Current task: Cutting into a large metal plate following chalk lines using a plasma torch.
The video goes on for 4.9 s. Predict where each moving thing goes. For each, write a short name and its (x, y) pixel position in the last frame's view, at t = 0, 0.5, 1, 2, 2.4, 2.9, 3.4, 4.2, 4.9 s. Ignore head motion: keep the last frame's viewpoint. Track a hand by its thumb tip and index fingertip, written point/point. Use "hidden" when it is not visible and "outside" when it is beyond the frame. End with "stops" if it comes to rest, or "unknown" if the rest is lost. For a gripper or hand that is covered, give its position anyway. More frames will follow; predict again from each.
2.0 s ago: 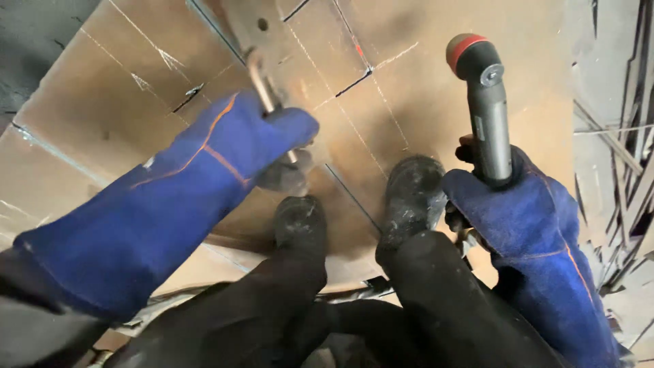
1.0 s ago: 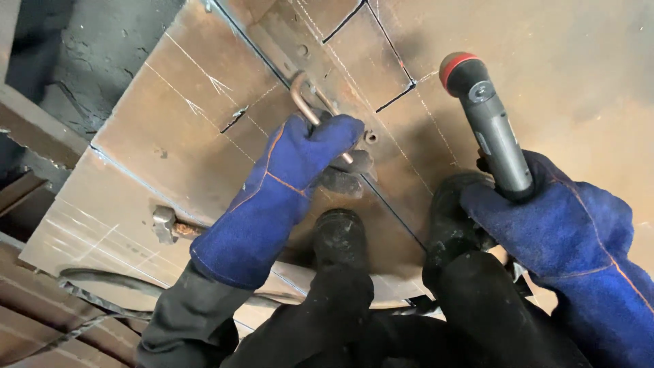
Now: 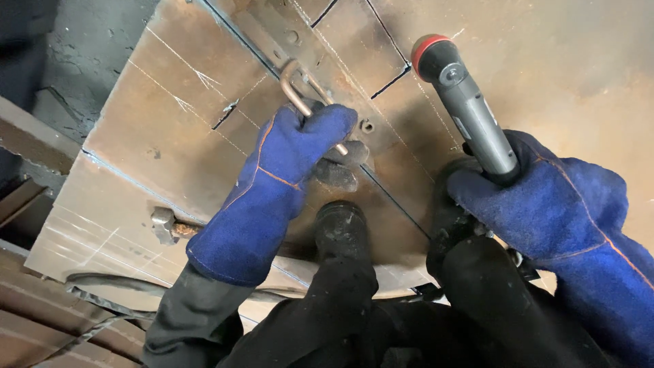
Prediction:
black plasma torch with red ring: (470, 110) (466, 114) (466, 114) (466, 114) (456, 115) (459, 113) (442, 111) (394, 64) (375, 75)
left hand: (341, 113)/(343, 119) (343, 116)/(351, 124) (345, 115)/(351, 120) (349, 117)/(351, 122) (350, 119)/(349, 118) (349, 116)/(354, 122) (351, 119)/(354, 125) (357, 125)/(359, 127) (362, 126)/(365, 139)
right hand: (451, 182)/(482, 155) (449, 184)/(476, 154) (449, 182)/(471, 157) (454, 181)/(470, 155) (449, 187)/(472, 158) (452, 184)/(467, 152) (439, 180)/(460, 149) (404, 134)/(391, 96) (390, 146)/(416, 126)

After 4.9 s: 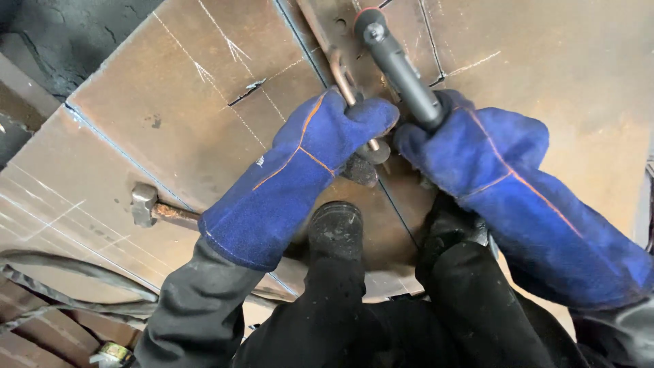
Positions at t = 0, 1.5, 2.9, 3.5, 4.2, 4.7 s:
black plasma torch with red ring: (399, 70) (411, 70) (409, 75) (409, 78) (409, 84) (406, 90)
metal straightedge guide with loop handle: (347, 65) (352, 63) (355, 60) stops
left hand: (392, 110)/(385, 127) (398, 102)/(375, 127) (392, 100)/(375, 127) (396, 99)/(377, 123) (399, 94)/(366, 111) (394, 99)/(354, 103)
right hand: (406, 138)/(429, 123) (415, 130)/(426, 107) (425, 171)/(432, 156) (422, 171)/(429, 157) stops

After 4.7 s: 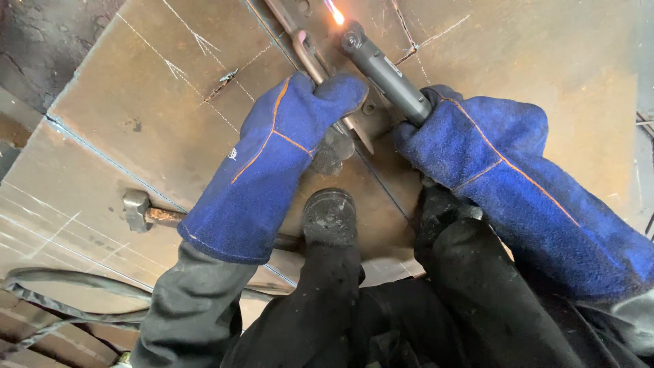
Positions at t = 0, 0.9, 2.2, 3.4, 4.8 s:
black plasma torch with red ring: (382, 74) (378, 76) (384, 79) (392, 85) (393, 86)
left hand: (357, 87)/(323, 96) (302, 133)/(282, 133) (359, 80)/(326, 100) (360, 79)/(345, 99) (352, 67)/(315, 84)
right hand: (403, 155)/(411, 141) (415, 181)/(423, 166) (402, 165)/(411, 151) (399, 167)/(409, 155) (402, 169)/(413, 157)

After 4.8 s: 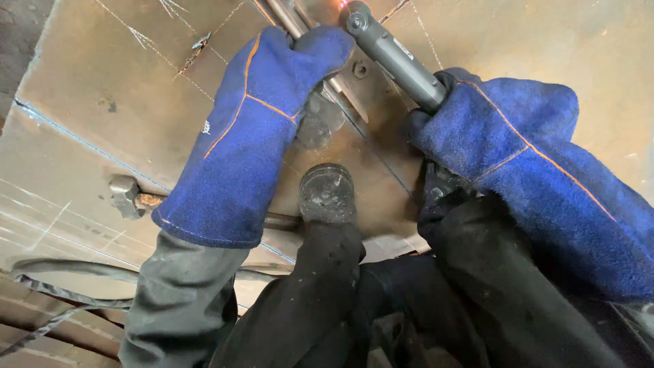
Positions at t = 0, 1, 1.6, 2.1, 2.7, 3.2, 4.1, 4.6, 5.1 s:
black plasma torch with red ring: (393, 58) (402, 63) (399, 71) (407, 67) (402, 64) (425, 61) (435, 88) (381, 72) (372, 62)
metal straightedge guide with loop handle: (301, 12) (291, 32) (293, 32) (297, 26) (294, 33) (285, 33) (205, 110) (219, 88) (212, 90)
left hand: (343, 42)/(305, 64) (326, 38)/(314, 81) (325, 40)/(311, 66) (336, 45)/(325, 62) (330, 38)/(313, 67) (324, 44)/(325, 75) (233, 123)/(239, 133) (263, 113)/(272, 115) (252, 118)/(258, 118)
right hand: (405, 149)/(416, 134) (409, 149)/(421, 133) (408, 132)/(430, 107) (431, 137)/(449, 114) (464, 141)/(478, 117) (425, 138)/(440, 109) (404, 144)/(421, 112) (371, 153)/(400, 117) (373, 151)/(397, 109)

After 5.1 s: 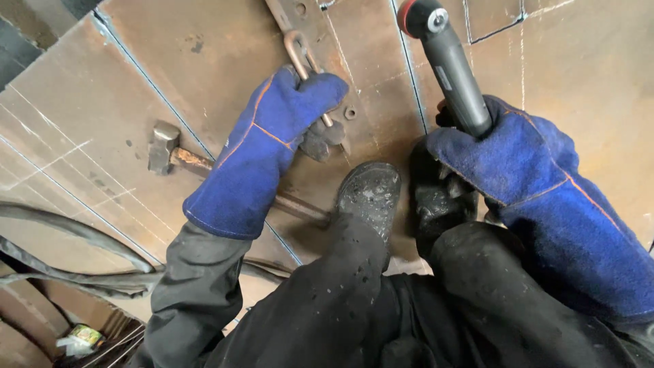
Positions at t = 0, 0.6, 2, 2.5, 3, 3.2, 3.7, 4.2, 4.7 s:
black plasma torch with red ring: (450, 66) (438, 66) hidden hidden (530, 63) (538, 65) (536, 70) (493, 76) (488, 70)
metal straightedge guide with loop handle: (306, 49) (305, 49) (280, 2) outside (313, 61) (250, 19) (248, 25) (237, 20) (265, 29)
left hand: (336, 83)/(331, 89) (335, 85)/(327, 87) (327, 65)/(315, 73) outside (333, 103)/(319, 118) (287, 28)/(269, 33) (286, 43)/(272, 65) (274, 33)/(271, 51) (295, 51)/(291, 61)

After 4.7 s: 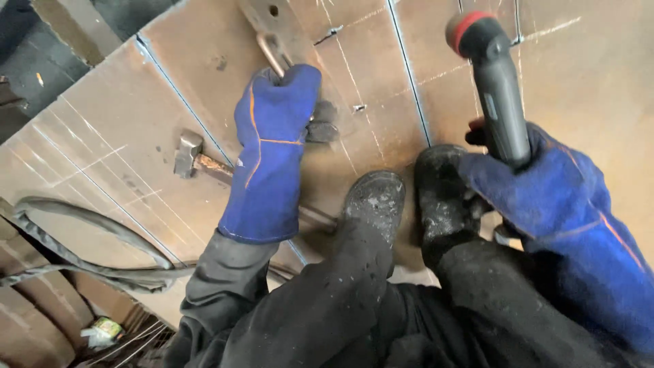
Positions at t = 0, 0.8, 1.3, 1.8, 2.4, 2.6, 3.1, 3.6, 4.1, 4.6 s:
black plasma torch with red ring: (499, 94) (485, 105) (470, 107) (459, 105) (450, 107) (450, 105) (426, 85) (424, 59) (416, 54) (440, 41)
metal straightedge guide with loop handle: (281, 49) (323, 68) (325, 64) (326, 58) (327, 61) (328, 61) (325, 66) (334, 64) (331, 65) (329, 60)
left hand: (308, 70)/(304, 79) (346, 97)/(339, 108) (352, 94)/(344, 101) (355, 96)/(348, 101) (360, 99)/(350, 103) (360, 99)/(349, 103) (353, 98)/(350, 107) (358, 96)/(358, 104) (358, 107)/(353, 121) (359, 102)/(344, 119)
right hand: (465, 161)/(484, 128) (455, 167)/(474, 135) (452, 177)/(464, 150) (442, 169)/(460, 141) (437, 172)/(454, 142) (436, 173)/(458, 141) (424, 154)/(439, 123) (421, 118)/(423, 109) (417, 104)/(408, 116) (433, 108)/(432, 111)

